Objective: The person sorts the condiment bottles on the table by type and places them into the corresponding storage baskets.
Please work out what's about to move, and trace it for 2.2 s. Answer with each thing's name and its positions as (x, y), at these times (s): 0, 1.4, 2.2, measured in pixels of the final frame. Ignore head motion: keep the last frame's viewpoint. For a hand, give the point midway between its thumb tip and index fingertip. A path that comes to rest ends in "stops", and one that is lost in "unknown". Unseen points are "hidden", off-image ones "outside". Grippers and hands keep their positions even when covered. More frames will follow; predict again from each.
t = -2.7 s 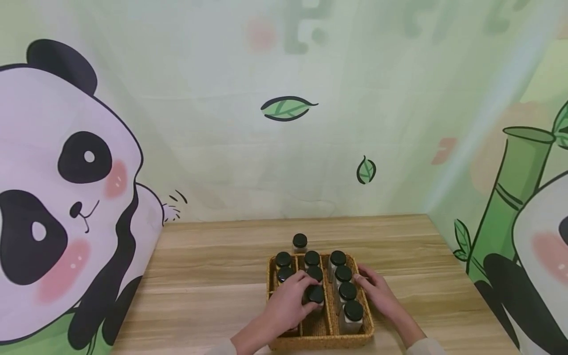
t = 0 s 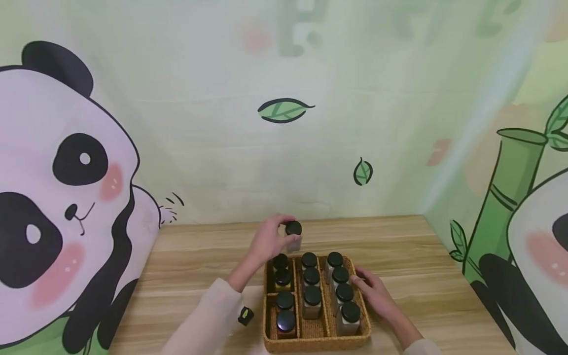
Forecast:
small glass spice jar with black lid: (294, 235) (318, 317) (316, 328)
left hand: (293, 224) (319, 300) (316, 315)

